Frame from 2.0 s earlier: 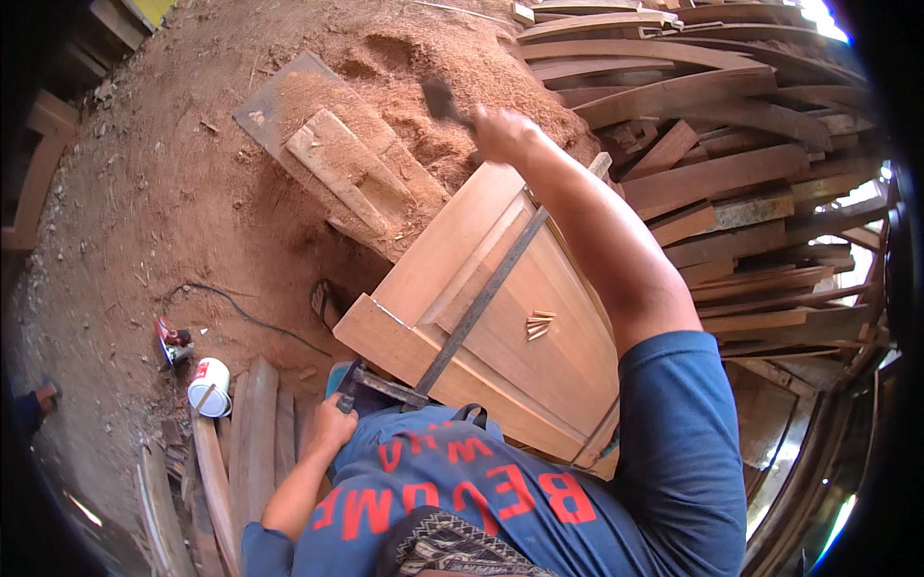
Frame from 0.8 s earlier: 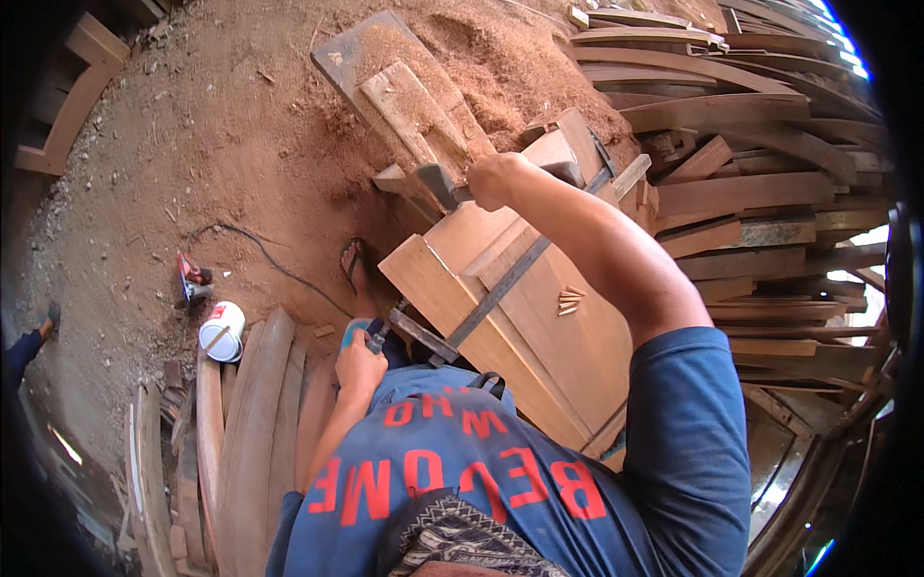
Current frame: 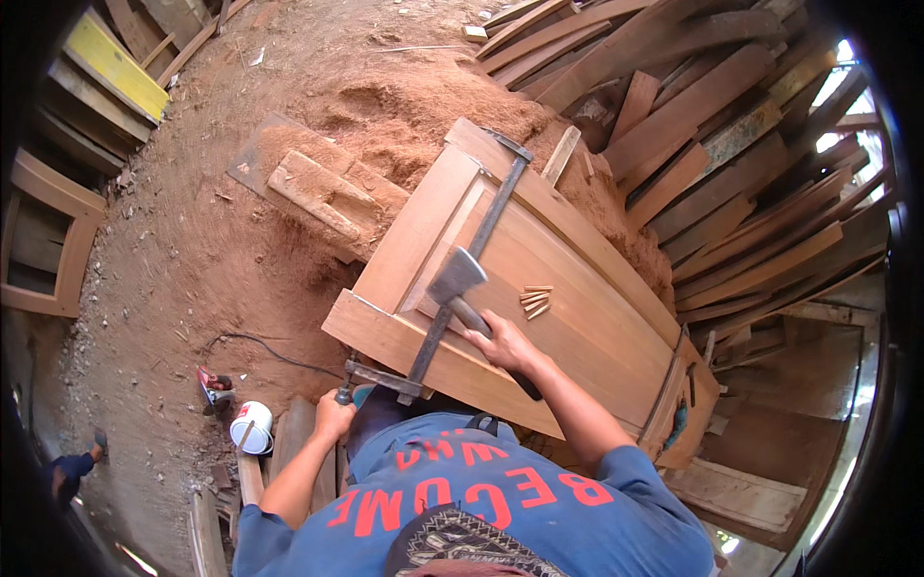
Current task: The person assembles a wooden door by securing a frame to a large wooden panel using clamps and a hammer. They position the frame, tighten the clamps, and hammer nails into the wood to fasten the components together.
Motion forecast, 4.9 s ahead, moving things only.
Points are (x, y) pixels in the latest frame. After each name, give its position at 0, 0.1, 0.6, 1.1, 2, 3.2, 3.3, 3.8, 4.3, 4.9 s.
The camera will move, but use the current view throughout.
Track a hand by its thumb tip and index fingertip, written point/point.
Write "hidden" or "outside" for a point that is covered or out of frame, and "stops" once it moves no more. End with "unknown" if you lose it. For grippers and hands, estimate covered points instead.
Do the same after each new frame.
hatchet with dark handle: (474, 317) (503, 335) (541, 354) (477, 321) (405, 264) (532, 367) stops
left hand: (353, 407)/(350, 403) (351, 407)/(348, 404) (342, 402)/(341, 399) (356, 409)/(360, 403) (362, 411)/(366, 406) (290, 400)/(282, 383) (256, 405)/(247, 389) (237, 400)/(234, 389) (227, 397)/(225, 388) (217, 359)/(219, 350)
right hand: (467, 332)/(478, 325) (496, 352)/(503, 348) (532, 360)/(536, 365) (477, 338)/(486, 330) (420, 289)/(423, 270) (368, 337)/(398, 308) (364, 333)/(396, 308) (360, 329)/(386, 305) (349, 324)/(355, 294) (405, 336)/(403, 318)

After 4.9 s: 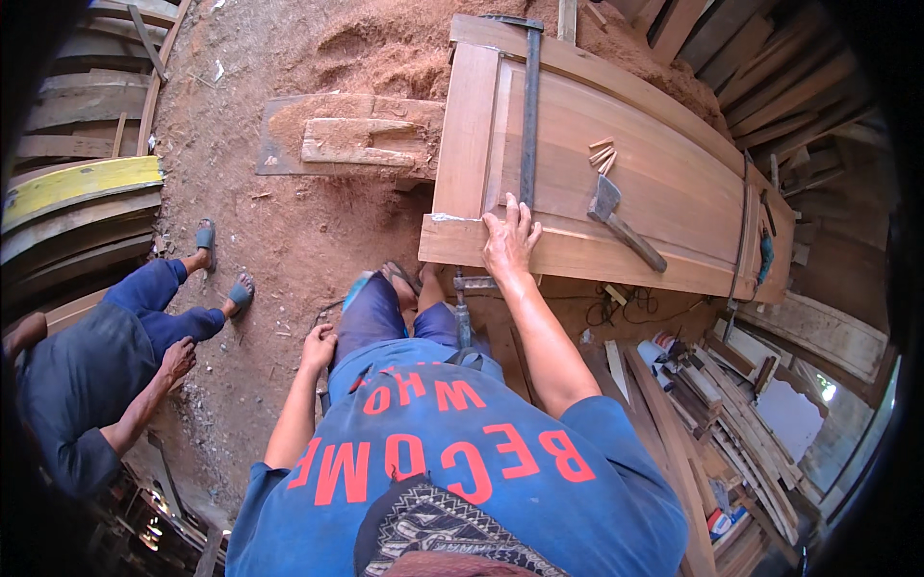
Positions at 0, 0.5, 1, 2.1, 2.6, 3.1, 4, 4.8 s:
small pale wood block: hidden (326, 94) (326, 94) (326, 94) (324, 92) (326, 89) (317, 197) (335, 214)
left hand: (330, 338)/(328, 329) (282, 308)/(283, 303) (294, 308)/(296, 308) (261, 135)/(263, 148) (266, 149)/(274, 154) (266, 147)/(274, 150) (317, 214)/(308, 208) (328, 219)/(332, 206)
right hand: (496, 235)/(488, 219) (463, 253)/(475, 224) (447, 248)/(461, 224) (372, 76)/(372, 76) (343, 96)/(344, 96) (334, 95)/(335, 93) (381, 205)/(375, 203) (341, 227)/(349, 217)

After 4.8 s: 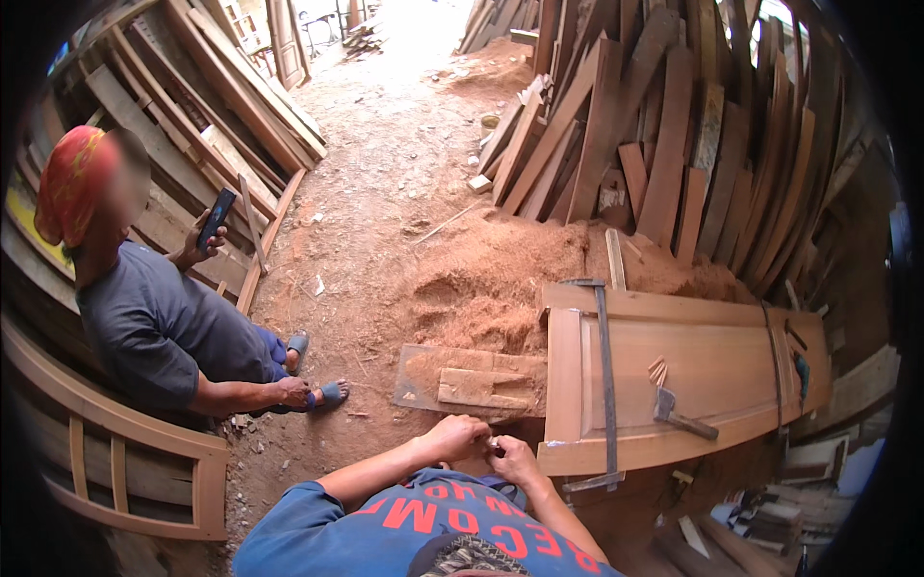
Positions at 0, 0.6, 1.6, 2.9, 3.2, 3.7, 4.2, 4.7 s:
small pale wood block: (491, 443) (595, 451) (579, 446) (587, 305) (572, 305) (582, 317) (595, 316) (594, 316)
left hand: (480, 446)/(482, 437) (382, 452)/(380, 443) (364, 453)/(363, 450) (375, 477)/(374, 474) (374, 476)/(373, 474) (374, 480)/(372, 477) (378, 479)/(375, 477) (375, 492)/(373, 490)
right hand: (488, 452)/(492, 445) (586, 451)/(594, 449) (576, 446)/(580, 452) (580, 312)/(586, 318) (568, 310)/(572, 317) (577, 321)/(578, 329) (593, 319)/(596, 325) (592, 319)/(595, 326)

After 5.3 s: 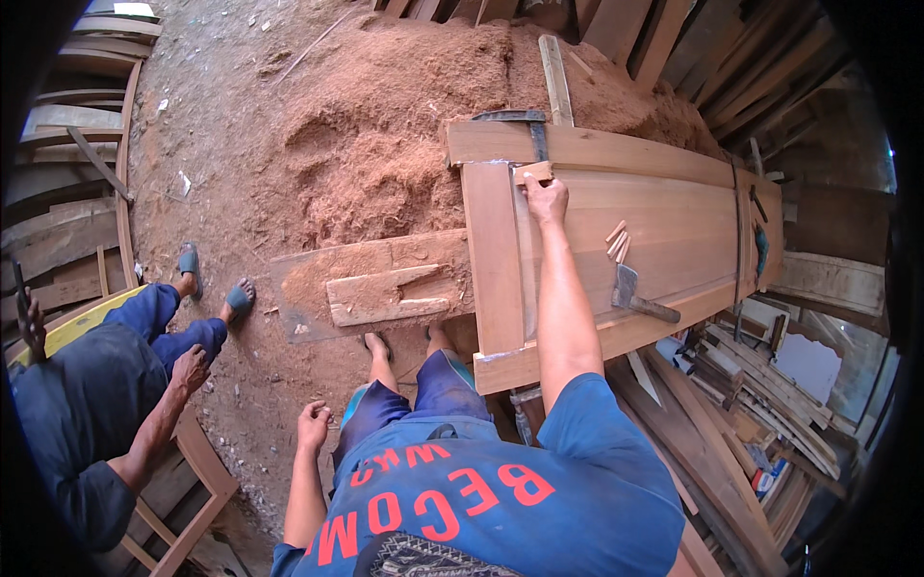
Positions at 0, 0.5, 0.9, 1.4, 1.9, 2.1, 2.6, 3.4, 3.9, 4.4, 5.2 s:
small pale wood block: (533, 173) (535, 165) (544, 173) (529, 167) (531, 170) (537, 168) (537, 149) (515, 150) (534, 158) (494, 153) (400, 305)
left hand: (326, 410)/(324, 403) (327, 424)/(324, 419) (329, 420)/(326, 414) (333, 423)/(330, 418) (333, 420)/(330, 414) (332, 422)/(329, 416) (332, 418)/(329, 413) (336, 416)/(334, 410) (332, 424)/(330, 420) (335, 414)/(332, 407) (411, 330)/(408, 325)
right hand: (526, 174)/(530, 179) (527, 169)/(533, 172) (534, 174)/(537, 180) (519, 168)/(528, 169) (527, 170)/(534, 173) (529, 170)/(536, 173) (531, 160)/(538, 162) (512, 154)/(512, 161) (519, 161)/(527, 164) (481, 161)/(489, 166) (416, 322)/(402, 293)

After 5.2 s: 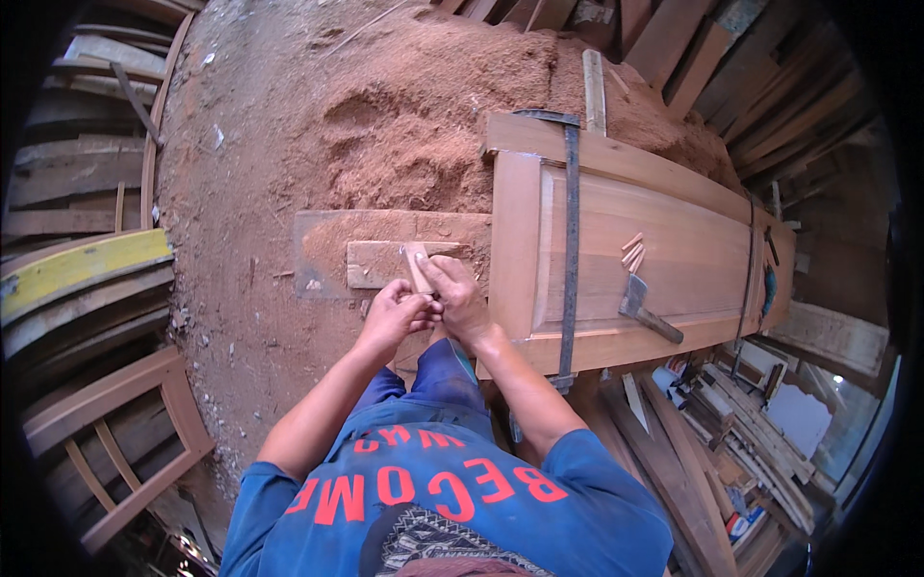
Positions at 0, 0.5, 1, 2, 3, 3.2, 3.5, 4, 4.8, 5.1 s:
small pale wood block: (419, 270) (470, 230) (515, 159) (421, 251) (390, 301) (395, 301) (393, 308) (376, 319) (369, 323) (378, 326)
left hand: (425, 295)/(423, 291) (449, 296)/(443, 261) (381, 346)/(377, 326) (415, 269)/(420, 259) (393, 313)/(395, 308) (398, 313)/(399, 310) (396, 321)/(397, 317) (380, 331)/(380, 327) (372, 334)/(373, 332) (380, 336)/(383, 338)
right hand: (432, 289)/(424, 257) (482, 230)/(480, 215) (506, 168)/(512, 151) (428, 244)/(434, 229) (509, 183)/(509, 153) (509, 185)/(505, 153) (501, 199)/(486, 170) (474, 158)/(495, 146) (534, 186)/(543, 158) (524, 176)/(531, 153)

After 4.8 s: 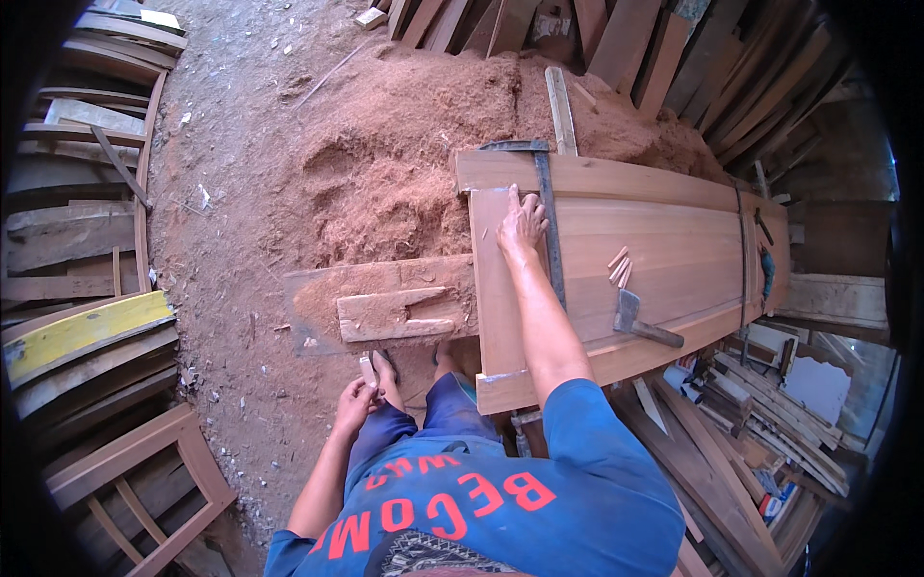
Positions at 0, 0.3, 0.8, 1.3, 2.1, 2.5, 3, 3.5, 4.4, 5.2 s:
small pale wood block: (368, 372) (377, 373) (371, 361) (363, 361) (373, 360) (369, 359) (365, 373) (370, 364) (365, 359) (378, 356)
left hand: (373, 382)/(374, 380) (381, 383)/(384, 384) (378, 372)/(379, 372) (371, 373)/(370, 369) (378, 374)/(374, 366) (374, 376)/(371, 367) (367, 389)/(366, 380) (377, 381)/(370, 369) (372, 375)/(371, 370) (361, 383)/(358, 360)
right hand: (512, 217)/(516, 187) (500, 208)/(504, 185) (497, 230)/(502, 205) (527, 358)/(539, 338) (519, 381)/(535, 361) (519, 387)/(523, 371) (532, 382)/(537, 359) (516, 381)/(532, 354) (481, 422)/(480, 425) (388, 371)/(395, 339)

